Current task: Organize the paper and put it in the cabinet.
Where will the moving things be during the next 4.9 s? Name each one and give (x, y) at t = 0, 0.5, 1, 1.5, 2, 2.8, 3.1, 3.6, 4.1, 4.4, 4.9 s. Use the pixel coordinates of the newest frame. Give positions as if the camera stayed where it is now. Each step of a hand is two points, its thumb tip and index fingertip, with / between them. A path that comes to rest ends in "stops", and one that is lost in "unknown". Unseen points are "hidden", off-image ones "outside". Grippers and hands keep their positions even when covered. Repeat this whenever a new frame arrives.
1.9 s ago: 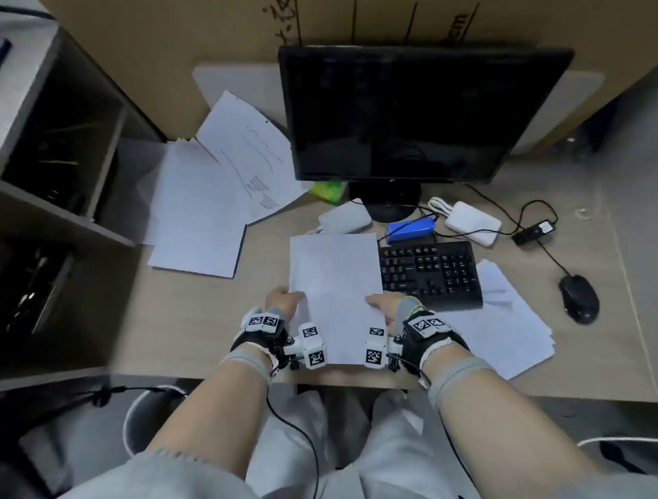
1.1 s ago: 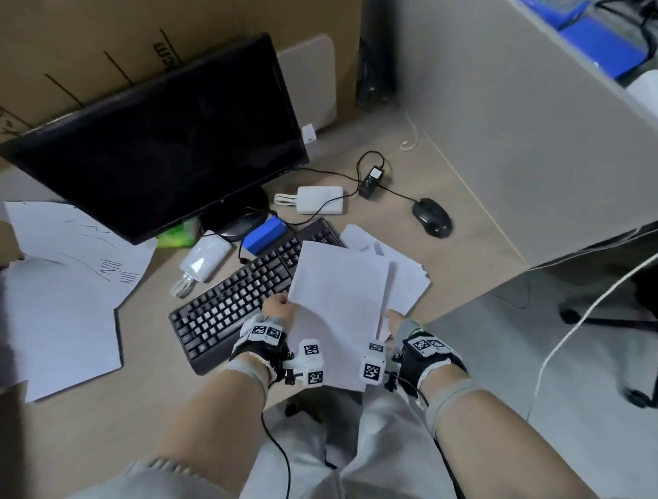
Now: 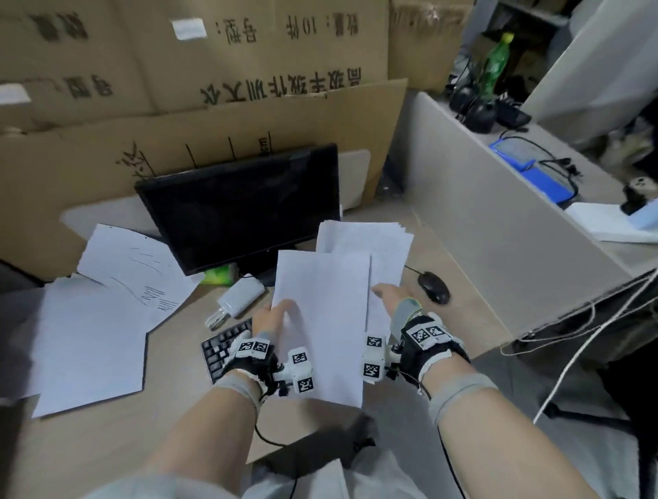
white paper stack: (322, 324) (220, 328) (173, 325) (142, 330) (98, 340) (113, 365) (101, 381) (88, 366) (86, 339) (76, 347) (59, 340)
white sheet with scribbles: (139, 273) (139, 273) (139, 273) (139, 273) (139, 273) (139, 273) (144, 276) (131, 296) (134, 283) (133, 288) (127, 286)
left hand: (290, 307)/(287, 309) (179, 324)/(169, 330) (148, 354)/(148, 356) (113, 355)/(113, 356) (57, 369)/(62, 373) (90, 383)/(86, 392) (65, 392)/(58, 410) (46, 383)/(50, 387) (50, 354)/(68, 358) (42, 355)/(53, 376) (23, 358)/(18, 360)
right hand: (377, 288)/(374, 294) (238, 269)/(252, 285) (194, 310)/(205, 311) (160, 318)/(178, 320) (122, 325)/(155, 329) (155, 350)/(156, 346) (149, 317)/(151, 329) (146, 348)/(144, 347) (122, 316)/(124, 324) (90, 315)/(129, 320) (101, 340)/(103, 340)

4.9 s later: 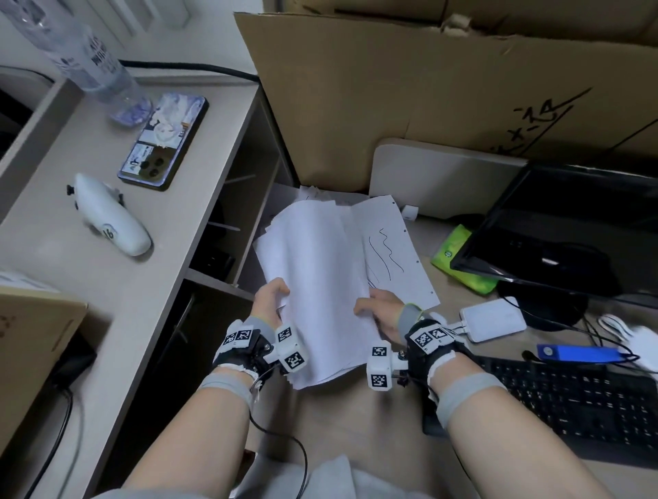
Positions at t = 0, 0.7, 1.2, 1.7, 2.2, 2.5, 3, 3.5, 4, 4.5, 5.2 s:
white paper stack: (321, 290) (361, 275) (353, 279) (356, 303) (379, 306) (362, 316) (348, 276) (354, 285) (362, 300) (359, 283) (373, 272)
loose pile of white sheets: (283, 206) (283, 206) (283, 206) (292, 212) (310, 235) (308, 239) hidden hidden hidden hidden hidden
left hand: (293, 297)/(288, 296) (332, 282)/(319, 280) (315, 275)/(291, 267) (327, 294)/(304, 285) (330, 293)/(305, 284) (314, 292)/(300, 289) (311, 281)/(288, 280) (323, 278)/(305, 286) (341, 298)/(325, 299) (324, 309)/(323, 296) (329, 320)/(317, 306)
right hand: (355, 312)/(351, 306) (390, 282)/(413, 276) (377, 278)/(398, 273) (379, 298)/(392, 297) (403, 297)/(424, 293) (386, 302)/(412, 305) (379, 262)/(395, 248) (384, 277)/(404, 274) (382, 294)/(407, 284) (385, 294)/(405, 277) (421, 309)/(425, 272)

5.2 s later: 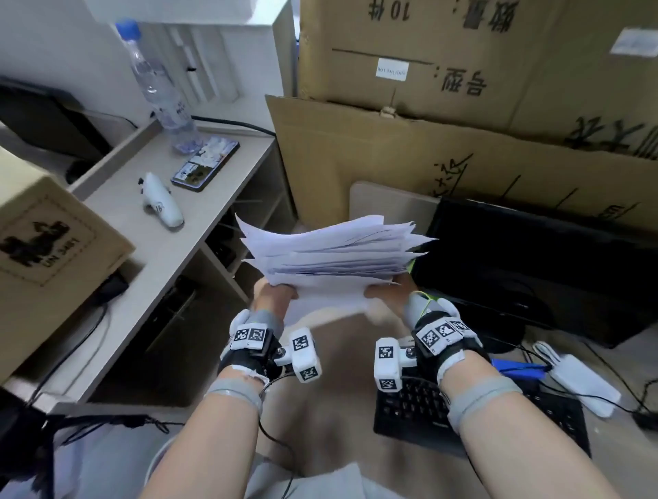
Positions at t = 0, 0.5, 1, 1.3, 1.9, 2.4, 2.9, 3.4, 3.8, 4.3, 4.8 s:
white paper stack: (334, 262) (321, 266) (320, 264) (319, 256) (332, 259) (324, 253) (325, 278) (337, 284) (339, 300) (325, 300) (307, 260)
left hand: (298, 294)/(291, 286) (293, 284)/(284, 269) (291, 259)/(291, 254) (289, 253)/(289, 244) (306, 283)/(298, 282) (302, 273)/(296, 262) (299, 290)/(295, 280) (315, 295)/(310, 295) (315, 301)/(312, 306) (300, 321)/(293, 323) (260, 296)/(262, 302)
right hand: (366, 291)/(373, 268) (352, 288)/(363, 273) (347, 269)/(358, 265) (348, 271)/(349, 263) (360, 265)/(361, 270) (349, 275)/(353, 274) (341, 298)/(350, 298) (361, 291)/(365, 289) (361, 308)/(362, 313) (349, 307)/(350, 312) (330, 288)/(329, 286)

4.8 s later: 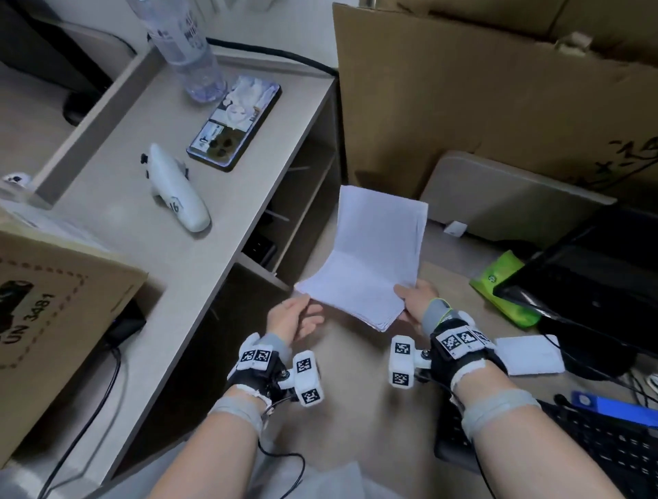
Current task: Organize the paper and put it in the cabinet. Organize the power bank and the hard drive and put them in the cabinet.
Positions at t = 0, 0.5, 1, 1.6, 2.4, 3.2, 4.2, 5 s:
white paper stack: (370, 257) (324, 230) (317, 226) (308, 229) stops
white power bank with cable loop: (529, 355) (529, 355) (529, 355) (529, 355) (529, 355) (559, 385) outside (641, 432)
left hand: (308, 297)/(310, 304) (289, 296)/(292, 294) (299, 300)/(290, 291) (350, 314)/(348, 305) (514, 394)/(496, 361) (568, 386)/(583, 384) outside outside/(657, 438)
right hand: (395, 292)/(393, 287) (325, 246)/(332, 242) (313, 244)/(321, 229) (375, 282)/(376, 271) (575, 438)/(564, 421) (606, 433)/(606, 410) outside outside

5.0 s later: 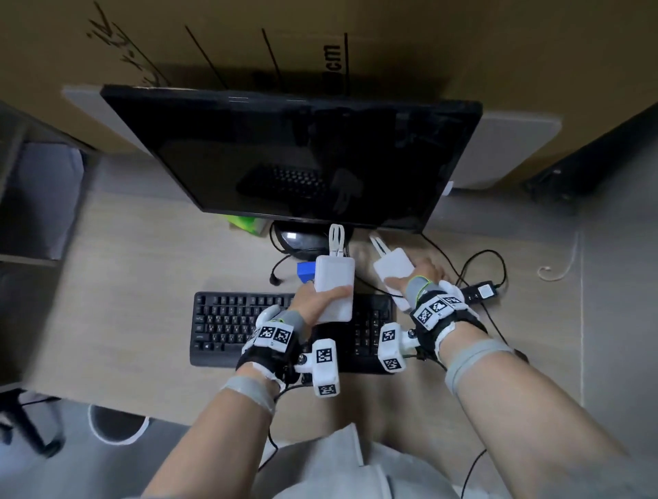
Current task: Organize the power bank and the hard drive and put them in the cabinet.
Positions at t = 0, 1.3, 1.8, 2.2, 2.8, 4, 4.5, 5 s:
white power bank with cable loop: (334, 288) (285, 310) (239, 306) (250, 289) (225, 306) (178, 282) (169, 284) (167, 289)
white power bank with cable loop: (397, 274) (259, 302) (225, 304) (240, 285) (213, 304) (150, 278) (132, 278) (119, 274)
blue hard drive with black cable: (306, 271) (306, 271) (306, 271) (324, 263) (326, 262) (133, 284) (137, 273) (118, 279)
left hand: (351, 289)/(338, 288) (272, 308)/(280, 296) (231, 294)/(240, 299) (244, 274)/(250, 281) (215, 294)/(222, 296) (141, 277)/(163, 280) (118, 273)/(150, 275) (105, 272)/(139, 259)
right hand: (385, 280)/(405, 265) (264, 299)/(265, 290) (267, 290)/(257, 278) (308, 252)/(347, 241) (300, 261)/(347, 257) (124, 271)/(131, 282) (86, 288)/(128, 235) (125, 276)/(125, 218)

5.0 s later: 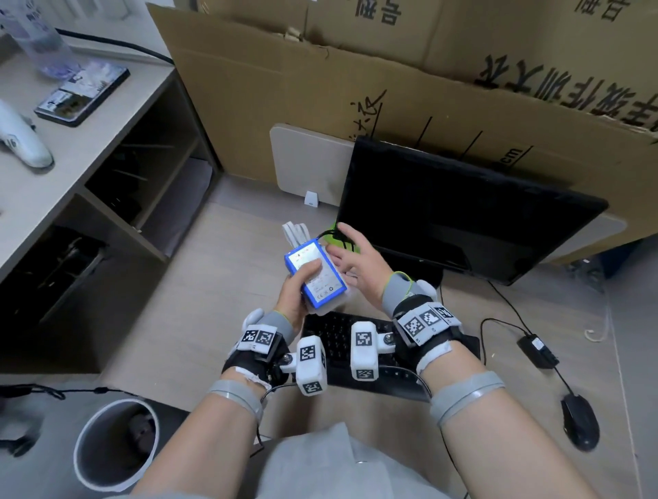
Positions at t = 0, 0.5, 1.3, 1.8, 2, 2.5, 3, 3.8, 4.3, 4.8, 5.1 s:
white power bank with cable loop: (325, 293) (314, 277) hidden hidden hidden (263, 371) (87, 383) (70, 362) (56, 363) (59, 355) (59, 355)
white power bank with cable loop: (315, 270) (305, 266) (289, 276) (293, 293) (288, 307) (242, 351) (106, 356) (89, 358) (75, 359) (77, 353) (77, 353)
blue hard drive with black cable: (316, 274) (295, 272) (286, 278) (289, 297) (284, 314) (235, 361) (89, 358) (62, 349) (58, 356) (62, 350) (61, 348)
left hand: (321, 264)/(326, 262) (297, 262)/(307, 261) (288, 266)/(290, 265) (291, 284)/(300, 284) (284, 298)/(294, 297) (237, 338)/(251, 331) (55, 340)/(117, 327) (72, 389)/(89, 381) (62, 392)/(71, 384) (51, 390)/(61, 382) (54, 389)/(65, 382)
right hand: (341, 270)/(339, 227) (339, 287)/(337, 291) (344, 266)/(342, 257) (351, 272)/(352, 274) (344, 293)/(356, 282) (230, 347)/(244, 345) (103, 350)/(110, 357) (44, 350)/(110, 327) (45, 352)/(80, 330) (61, 333)/(92, 337) (61, 332)/(80, 330)

